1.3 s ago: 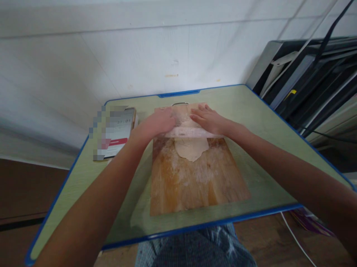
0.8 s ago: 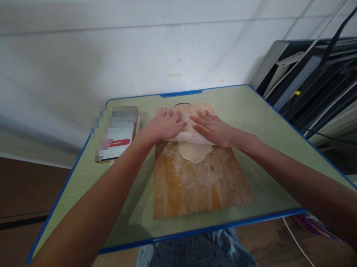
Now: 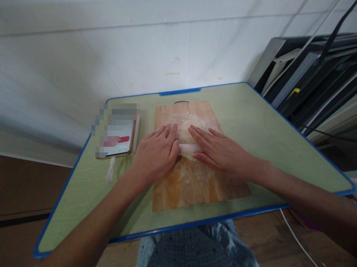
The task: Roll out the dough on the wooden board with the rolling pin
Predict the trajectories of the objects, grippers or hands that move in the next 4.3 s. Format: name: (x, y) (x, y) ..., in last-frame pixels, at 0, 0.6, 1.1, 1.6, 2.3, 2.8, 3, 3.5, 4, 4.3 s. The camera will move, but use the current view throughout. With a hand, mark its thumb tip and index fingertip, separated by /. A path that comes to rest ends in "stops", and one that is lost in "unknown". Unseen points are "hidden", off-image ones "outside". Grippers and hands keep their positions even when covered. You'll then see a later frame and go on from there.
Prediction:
wooden rolling pin: (190, 149) (191, 155) (190, 139) (189, 142) (198, 174) (194, 155) (192, 150) (190, 139) (193, 148) (201, 178)
left hand: (177, 141)/(176, 126) (177, 156)/(177, 138) (176, 122)/(173, 118) (178, 132)/(176, 124) (190, 205)/(184, 169) (185, 161)/(179, 140) (183, 146)/(178, 129) (182, 122)/(177, 124) (187, 148)/(180, 135) (192, 199)/(197, 168)
right hand: (192, 157)/(189, 132) (200, 161)/(192, 138) (195, 125)/(191, 115) (196, 131)/(191, 124) (216, 198)/(209, 166) (202, 162)/(199, 135) (201, 151)/(196, 127) (195, 128)/(192, 118) (203, 153)/(203, 138) (219, 173)/(211, 166)

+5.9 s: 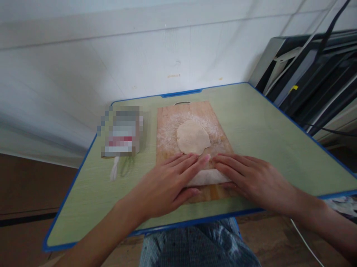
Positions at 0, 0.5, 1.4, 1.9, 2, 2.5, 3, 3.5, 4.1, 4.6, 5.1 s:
wooden rolling pin: (206, 177) (197, 154) (196, 145) (194, 146) (195, 145) (196, 147) (196, 145) (196, 142) (198, 150) stops
left hand: (202, 191)/(212, 160) (181, 139)/(176, 126) (181, 122)/(176, 128) (181, 127)/(176, 118) (181, 125)/(175, 114) (182, 131)/(179, 121) (183, 128)/(178, 119) (182, 123)/(179, 124) (190, 146)/(182, 132) (192, 148)/(184, 132) (196, 158)/(186, 133)
right hand: (226, 178)/(212, 167) (215, 141)/(206, 128) (210, 128)/(202, 125) (208, 127)/(205, 113) (208, 125)/(205, 113) (208, 128)/(205, 116) (209, 129)/(206, 116) (209, 120)/(207, 112) (210, 135)/(204, 123) (210, 135)/(204, 123) (210, 146)/(205, 129)

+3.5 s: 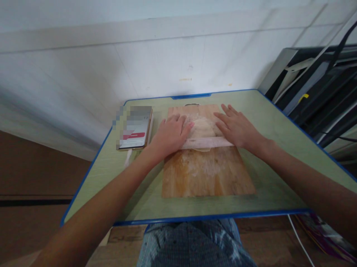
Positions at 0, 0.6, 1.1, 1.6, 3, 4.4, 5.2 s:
wooden rolling pin: (202, 142) (204, 151) (204, 151) (204, 153) (206, 145) (209, 145) (206, 137)
left hand: (192, 124)/(187, 125) (198, 145)/(190, 133) (199, 148)/(192, 132) (203, 157)/(194, 134) (202, 149)/(195, 131) (210, 166)/(204, 139) (198, 130)/(190, 116)
right hand: (217, 123)/(215, 115) (218, 137)/(212, 126) (217, 137)/(212, 125) (218, 147)/(213, 131) (217, 130)/(211, 122) (214, 126)/(208, 119) (212, 123)/(210, 115)

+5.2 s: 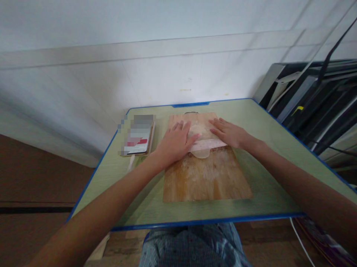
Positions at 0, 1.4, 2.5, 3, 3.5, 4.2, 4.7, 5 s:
wooden rolling pin: (205, 144) (198, 146) (211, 185) (207, 160) (203, 158) (205, 166) (206, 169) (201, 157)
flat round of dough: (200, 139) (200, 139) (219, 139) (198, 150) stops
left hand: (198, 137)/(190, 124) (191, 125)/(188, 121) (206, 125)/(203, 109) (194, 149)/(192, 143) (189, 146)/(189, 137) (192, 163)/(193, 143) (194, 167)/(196, 148) (190, 146)/(189, 131)
right hand: (211, 131)/(209, 123) (212, 151)/(211, 138) (251, 166)/(241, 165) (220, 167)/(220, 160) (217, 161)/(211, 145) (216, 169)/(212, 146) (215, 172)/(211, 147) (210, 152)/(206, 139)

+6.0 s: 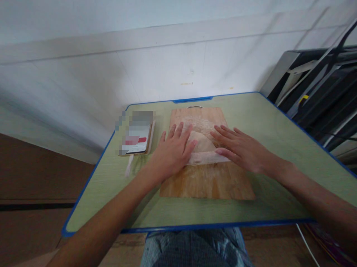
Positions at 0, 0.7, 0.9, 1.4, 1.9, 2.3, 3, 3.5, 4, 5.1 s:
wooden rolling pin: (203, 157) (202, 158) (203, 159) (204, 161) (209, 181) (201, 163) (204, 163) (204, 164) stops
left hand: (195, 142)/(191, 127) (196, 159)/(186, 137) (200, 163)/(189, 141) (201, 166)/(188, 144) (203, 195)/(198, 170) (188, 181)/(193, 171) (190, 181)/(195, 175) (192, 181)/(197, 178) (196, 179)/(196, 177) (200, 182)/(197, 176)
right hand: (215, 151)/(209, 136) (208, 146)/(201, 129) (205, 141)/(198, 129) (209, 146)/(204, 130) (235, 181)/(225, 162) (217, 154)/(207, 145) (197, 134)/(194, 122) (195, 131)/(193, 120) (194, 131)/(193, 118) (196, 133)/(195, 119)

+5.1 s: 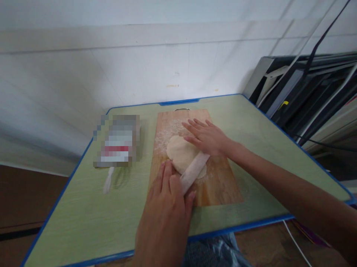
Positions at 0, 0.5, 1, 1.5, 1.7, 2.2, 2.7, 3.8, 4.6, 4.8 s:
left hand: (189, 191)/(186, 185) (190, 192)/(186, 186) (189, 190)/(185, 185) (187, 189)/(183, 183) (188, 187)/(183, 182) (186, 187)/(181, 179) (186, 186)/(180, 177) (186, 184)/(178, 175) (186, 186)/(178, 178) (185, 187)/(177, 179)
right hand: (184, 138)/(183, 123) (181, 137)/(180, 123) (183, 139)/(182, 125) (189, 140)/(186, 127) (199, 142)/(193, 129) (201, 142)/(193, 129) (199, 143)/(192, 130) (201, 147)/(194, 136) (201, 149)/(197, 138) (201, 149)/(196, 138)

